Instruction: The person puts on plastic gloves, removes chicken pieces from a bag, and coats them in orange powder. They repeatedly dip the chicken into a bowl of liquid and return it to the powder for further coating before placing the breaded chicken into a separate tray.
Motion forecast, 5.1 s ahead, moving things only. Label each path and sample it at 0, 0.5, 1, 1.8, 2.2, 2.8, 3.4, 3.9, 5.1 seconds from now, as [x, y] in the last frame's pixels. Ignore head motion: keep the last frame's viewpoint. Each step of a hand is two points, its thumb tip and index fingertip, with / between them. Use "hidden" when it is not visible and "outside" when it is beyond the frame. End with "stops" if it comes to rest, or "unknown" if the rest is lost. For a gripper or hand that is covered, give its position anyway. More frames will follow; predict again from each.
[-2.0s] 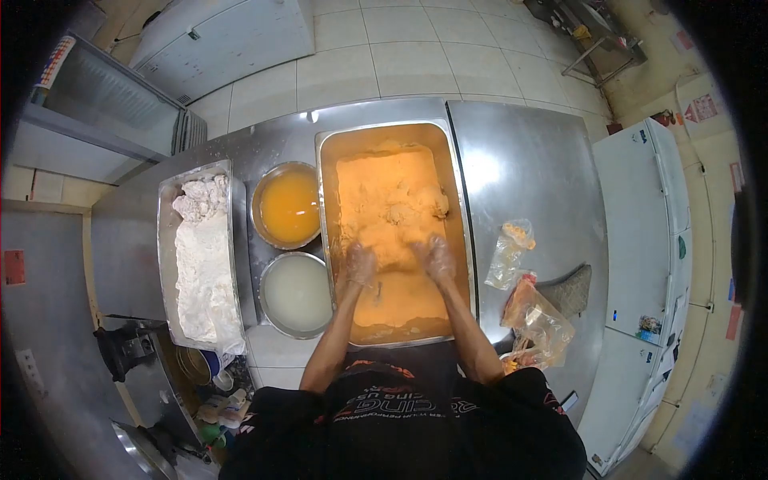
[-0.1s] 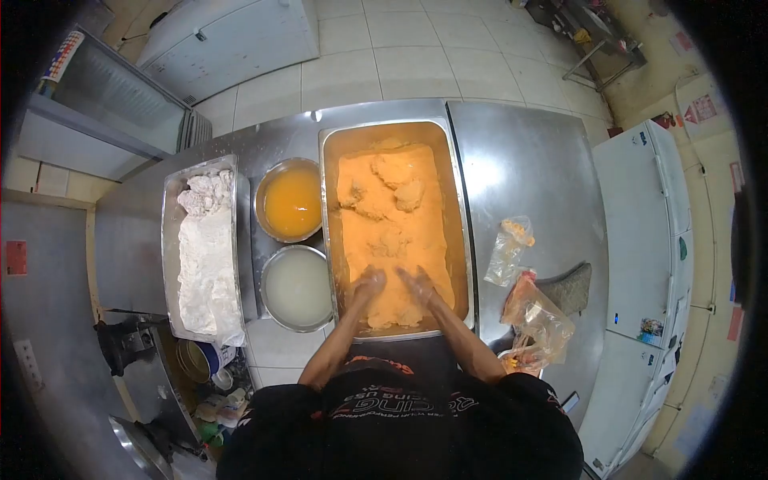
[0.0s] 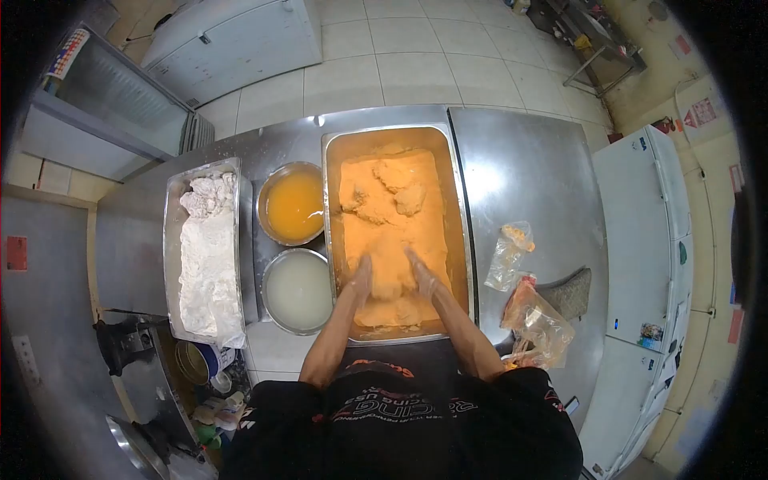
left hand: [373, 266]/[375, 263] [380, 295]/[376, 288] [379, 270]/[373, 273] [372, 190]/[366, 194] [351, 164]/[351, 162] [376, 248]/[375, 249] [382, 274]/[380, 271] [355, 270]/[361, 270] [368, 217]/[365, 218]
right hand: [407, 248]/[405, 255] [411, 286]/[419, 282] [402, 275]/[405, 276] [376, 188]/[390, 178] [363, 193]/[368, 178] [402, 231]/[405, 234] [400, 275]/[406, 272] [419, 282]/[421, 280] [390, 204]/[398, 186]

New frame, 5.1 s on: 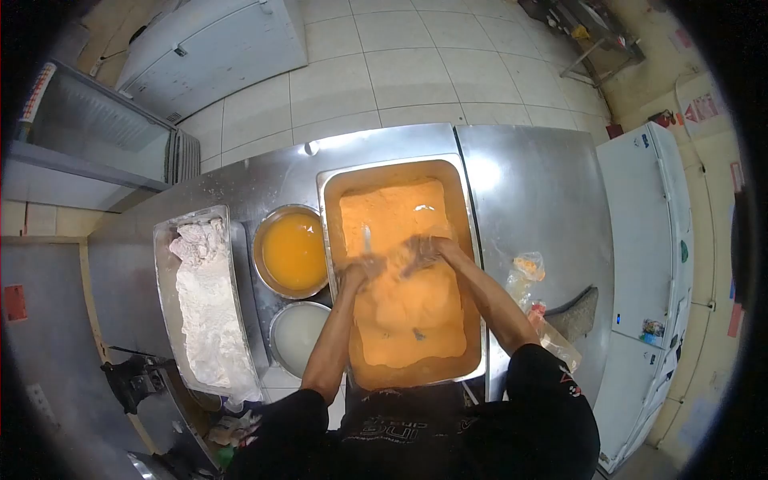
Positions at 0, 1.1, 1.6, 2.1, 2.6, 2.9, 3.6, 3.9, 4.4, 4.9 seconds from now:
left hand: [374, 260]/[371, 260] [357, 293]/[374, 283] [394, 309]/[397, 303] [390, 324]/[390, 321] [373, 285]/[368, 281] [385, 243]/[375, 234] [383, 264]/[378, 254] [387, 293]/[376, 287] [392, 325]/[377, 313] [374, 306]/[377, 303]
right hand: [400, 258]/[407, 233] [430, 291]/[436, 270] [423, 299]/[421, 287] [420, 324]/[420, 318] [422, 289]/[429, 281] [403, 233]/[426, 213] [396, 270]/[403, 239] [405, 288]/[422, 277] [424, 338]/[442, 314] [445, 300]/[435, 294]

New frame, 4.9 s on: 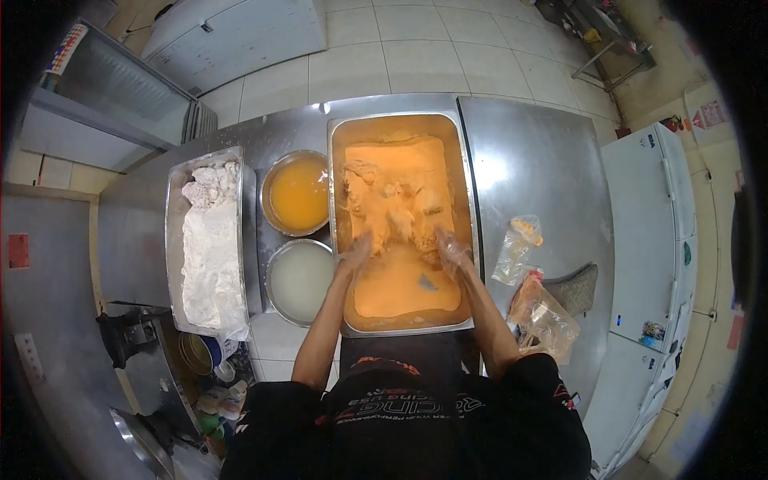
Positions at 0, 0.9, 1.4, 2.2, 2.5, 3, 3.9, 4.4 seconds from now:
left hand: [369, 237]/[373, 242] [372, 205]/[367, 195] [386, 212]/[385, 212] [381, 251]/[381, 255] [385, 278]/[368, 270] [369, 256]/[365, 259] [365, 208]/[364, 195] [383, 204]/[385, 200]
right hand: [440, 244]/[431, 241] [417, 203]/[425, 201] [405, 200]/[418, 177] [425, 228]/[417, 232] [416, 281]/[435, 264] [452, 248]/[437, 245] [407, 203]/[418, 196] [398, 196]/[410, 185]

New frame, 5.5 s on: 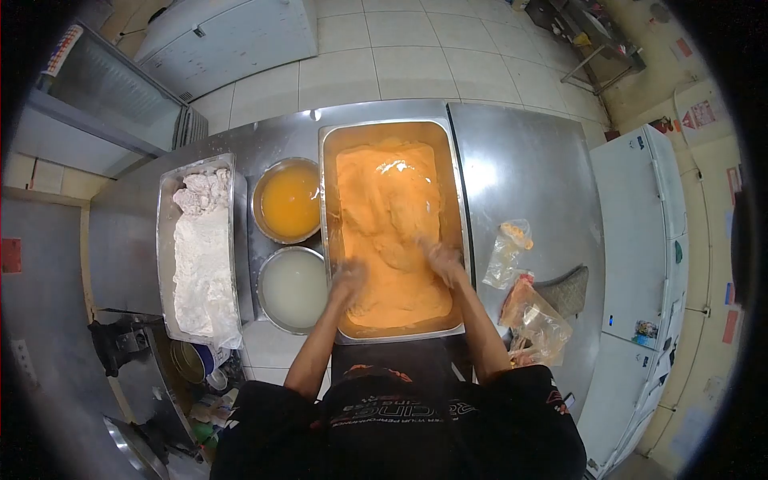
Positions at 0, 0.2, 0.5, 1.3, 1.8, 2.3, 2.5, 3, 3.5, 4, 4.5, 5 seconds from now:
orange breaded chicken piece: hidden hidden hidden hidden hidden [374, 261] [386, 269] [400, 302] [396, 235] stops
orange breaded chicken piece: hidden hidden hidden hidden hidden [415, 246] [415, 234] [399, 236] [407, 174] stops
orange breaded chicken piece: hidden hidden hidden hidden hidden [359, 284] [359, 284] [359, 284] [359, 284] [364, 276] [371, 252] [371, 200]
orange breaded chicken piece: hidden hidden hidden hidden hidden [395, 270] [395, 270] [395, 270] [395, 270] [394, 262] [389, 259] [392, 204]
left hand: [366, 269]/[360, 269] [377, 290]/[367, 288] [362, 252]/[375, 260] [367, 169]/[352, 157] [381, 259]/[366, 237] [366, 244]/[355, 225] [377, 234]/[368, 226] [381, 236]/[374, 224] [374, 204]/[373, 208] [374, 273]/[368, 254] [367, 252]/[363, 236] [364, 210]/[367, 195]
right hand: [421, 237]/[425, 247] [405, 294]/[427, 278] [424, 247]/[411, 248] [389, 179]/[396, 173] [401, 269]/[402, 249] [440, 245]/[441, 245] [413, 234]/[418, 232] [403, 230]/[406, 232] [404, 210]/[407, 206] [408, 253]/[406, 243] [384, 256]/[395, 248] [391, 205]/[398, 205]

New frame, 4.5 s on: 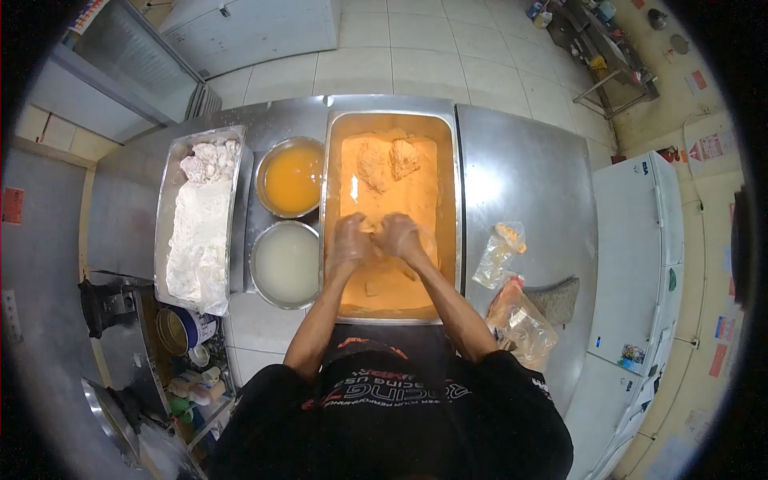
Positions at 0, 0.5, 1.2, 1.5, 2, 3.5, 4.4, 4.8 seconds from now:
orange breaded chicken piece: [365, 230] [371, 179] [388, 150] [388, 150] [388, 150] hidden hidden hidden
orange breaded chicken piece: [382, 234] [389, 179] [392, 151] stops
orange breaded chicken piece: hidden hidden [349, 258] [357, 251] [362, 228] [357, 152] stops
orange breaded chicken piece: [409, 269] [409, 269] [405, 259] [404, 254] [391, 234] [378, 152] hidden hidden
orange breaded chicken piece: hidden hidden hidden hidden hidden [401, 246] [409, 221] [416, 238]
left hand: [361, 230]/[360, 214] [362, 187]/[367, 174] [352, 265]/[354, 252] [367, 239]/[367, 236] [373, 219]/[364, 216] [373, 250]/[368, 237] [409, 298]/[401, 273] [388, 276]/[383, 260]
right hand: [378, 235]/[389, 229] [389, 187]/[396, 188] [396, 261]/[395, 244] [393, 247]/[399, 235] [391, 227]/[394, 219] [405, 248]/[407, 240] [408, 225]/[411, 209] [415, 241]/[417, 226]

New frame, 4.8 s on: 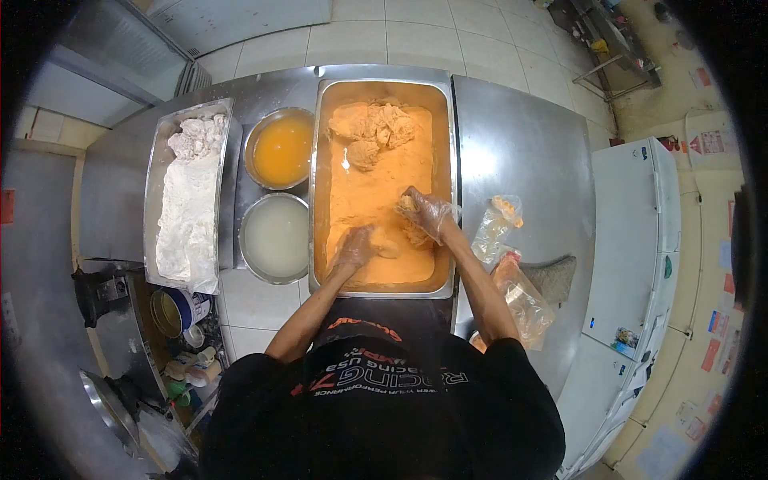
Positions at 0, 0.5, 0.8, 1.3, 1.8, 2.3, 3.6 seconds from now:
orange breaded chicken piece: [409, 209] [395, 199] [409, 194] [383, 220] [387, 233] [395, 240] [345, 351]
orange breaded chicken piece: [377, 244] [379, 204] [365, 197] [367, 218] [352, 228] [371, 235] outside
left hand: [380, 248]/[375, 231] [378, 210]/[380, 202] [377, 195]/[373, 191] [365, 206]/[362, 208] [360, 225]/[360, 221] [387, 234]/[381, 226] outside
right hand: [409, 212]/[411, 196] [396, 196]/[405, 188] [400, 191]/[409, 181] [377, 205]/[392, 201] [386, 214]/[397, 211] [392, 228]/[405, 214] [286, 346]/[279, 318]

